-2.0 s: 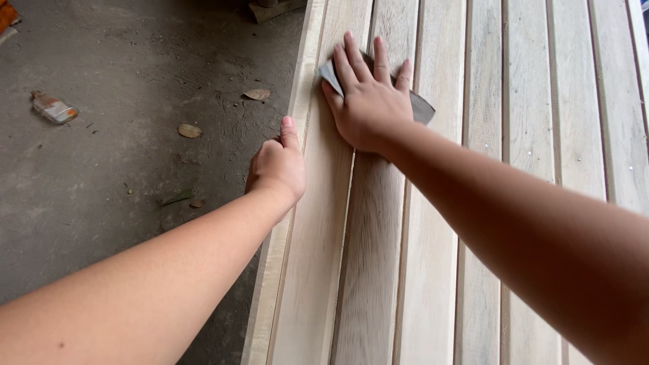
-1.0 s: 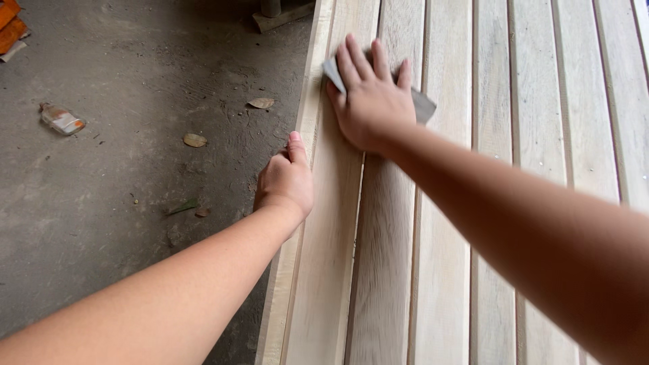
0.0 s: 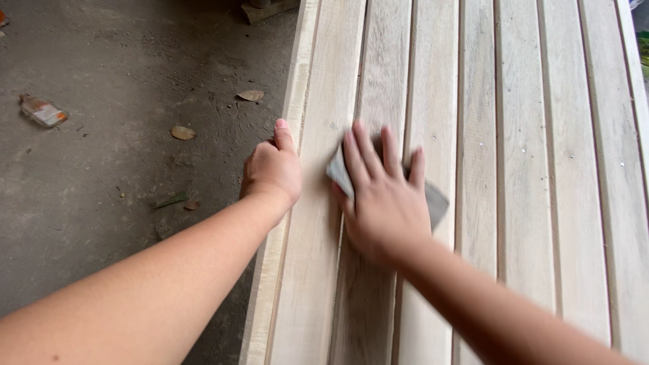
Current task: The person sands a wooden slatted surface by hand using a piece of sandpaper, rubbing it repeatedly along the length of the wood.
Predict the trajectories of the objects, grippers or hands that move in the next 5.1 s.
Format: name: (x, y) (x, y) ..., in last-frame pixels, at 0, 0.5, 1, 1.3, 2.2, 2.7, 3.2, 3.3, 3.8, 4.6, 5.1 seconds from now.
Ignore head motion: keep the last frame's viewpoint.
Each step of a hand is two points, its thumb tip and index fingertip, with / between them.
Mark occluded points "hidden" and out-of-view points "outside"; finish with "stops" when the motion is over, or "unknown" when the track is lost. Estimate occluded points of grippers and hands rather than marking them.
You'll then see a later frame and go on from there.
gray sandpaper sheet: (387, 189) (394, 83) (381, 223) (385, 117) (395, 94) (412, 231) (423, 100) (426, 128) (428, 180) (426, 203) (408, 137)
left hand: (281, 122)/(294, 162) (280, 119)/(291, 155) (278, 122)/(290, 157) (281, 121)/(291, 158) (310, 126)/(290, 165) (294, 120)/(289, 161) (291, 121)/(290, 155) stops
right hand: (342, 185)/(351, 129) (351, 72)/(364, 33) (335, 219)/(347, 157) (341, 103)/(363, 62) (353, 78)/(373, 37) (359, 218)/(377, 162) (381, 79)/(408, 45) (380, 109)/(409, 73) (382, 158)/(407, 114) (378, 185)/(402, 133) (361, 122)/(386, 79)

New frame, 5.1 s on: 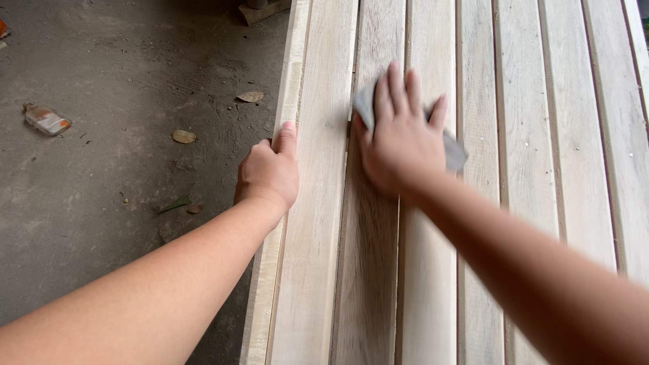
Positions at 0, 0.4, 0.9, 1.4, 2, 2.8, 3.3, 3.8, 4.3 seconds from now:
gray sandpaper sheet: (408, 133) (378, 169) (346, 189) (337, 101) (326, 168) (333, 181) (337, 80) (345, 92) (352, 164)
left hand: (285, 125)/(289, 165) (270, 123)/(286, 157) (268, 124)/(279, 147) (270, 137)/(303, 154) (259, 147)/(292, 162) (260, 137)/(293, 154) (278, 104)/(284, 152) stops
right hand: (359, 119)/(384, 73) (328, 159)/(350, 107) (296, 184)/(307, 130) (289, 89)/(303, 52) (277, 154)/(284, 115) (300, 183)/(293, 128) (295, 82)/(308, 43) (296, 93)/(310, 48) (311, 171)/(304, 111)

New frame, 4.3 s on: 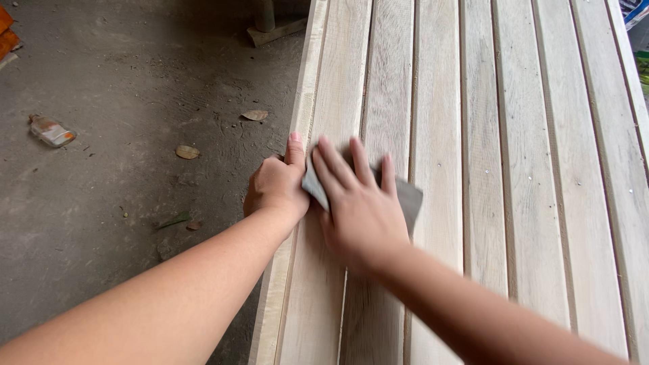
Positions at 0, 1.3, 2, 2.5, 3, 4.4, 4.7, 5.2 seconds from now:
gray sandpaper sheet: (361, 193) (393, 103) (398, 203) (409, 103) (424, 173) (409, 138) (379, 183) (353, 158)
right hand: (321, 198)/(316, 140) (348, 92)/(369, 56) (353, 195)/(368, 142) (367, 92)/(386, 55) (381, 155)/(407, 114) (368, 134)/(382, 85) (331, 178)/(339, 128) (306, 160)/(313, 116)

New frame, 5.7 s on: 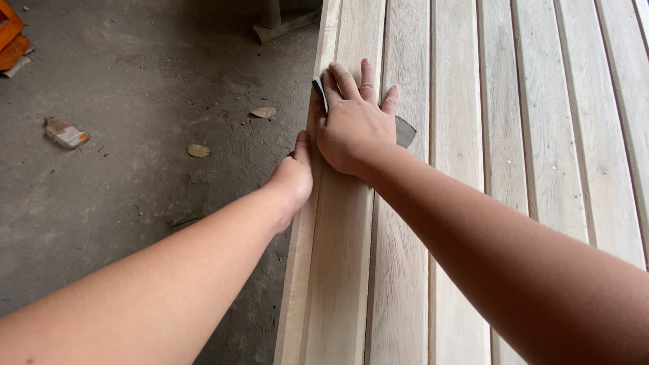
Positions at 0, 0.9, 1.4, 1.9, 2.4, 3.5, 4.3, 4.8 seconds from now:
gray sandpaper sheet: (362, 115) (365, 67) (371, 71) (369, 120) (368, 38) (369, 91) (370, 61) (370, 58)
left hand: (303, 133)/(307, 156) (306, 109)/(309, 136) (306, 114)/(305, 137) (307, 112)/(309, 138) (308, 114)/(308, 140) (307, 108)/(309, 133) (307, 117)/(309, 142) (307, 116)/(308, 140)
right hand: (319, 110)/(331, 70) (328, 65)/(334, 34) (327, 66)/(337, 41) (317, 110)/(337, 71) (325, 37)/(338, 1) (319, 87)/(338, 56) (323, 55)/(338, 36) (326, 46)/(339, 29)

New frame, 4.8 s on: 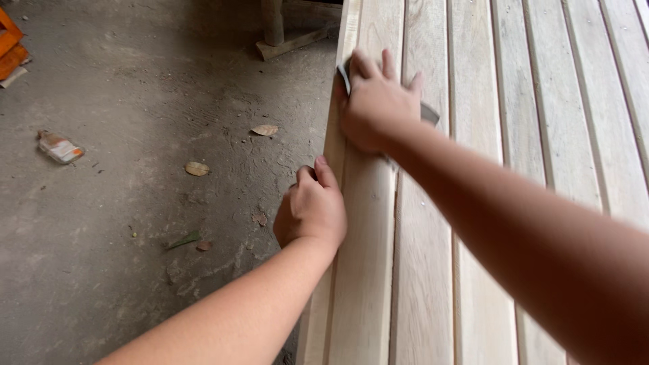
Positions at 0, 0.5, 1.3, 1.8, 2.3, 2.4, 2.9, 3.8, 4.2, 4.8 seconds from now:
gray sandpaper sheet: (386, 99) (386, 149) (391, 124) (402, 108) (401, 192) (406, 209) (409, 67) (411, 76) (419, 209) (428, 71)
left hand: (321, 159)/(319, 179) (322, 155)/(320, 177) (322, 160)/(321, 183) (322, 157)/(322, 181) (321, 155)/(321, 178) (321, 156)/(320, 178) (357, 162)/(315, 180) (334, 156)/(317, 182) (336, 154)/(317, 182) (357, 160)/(315, 182)
right hand: (342, 88)/(354, 68) (332, 137)/(352, 103) (345, 127)/(360, 81) (353, 106)/(360, 66) (358, 198)/(355, 139) (365, 224)/(359, 163) (364, 63)/(371, 27) (368, 69)/(380, 32) (375, 204)/(383, 150) (386, 59)/(399, 25)

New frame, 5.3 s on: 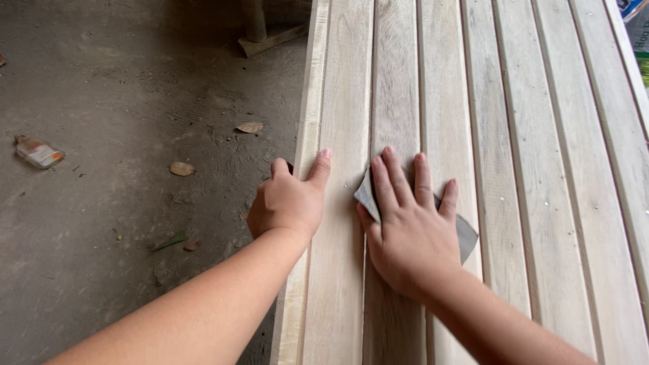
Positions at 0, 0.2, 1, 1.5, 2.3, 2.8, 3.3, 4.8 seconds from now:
gray sandpaper sheet: (415, 218) (411, 119) (421, 205) (420, 84) (431, 67) (449, 222) (446, 74) (446, 222)
right hand: (365, 201)/(379, 148) (363, 104)/(383, 67) (371, 187)/(390, 137) (378, 68)/(401, 36) (393, 47)/(416, 16) (396, 197)/(427, 148) (408, 54)/(427, 20) (394, 197)/(422, 149)

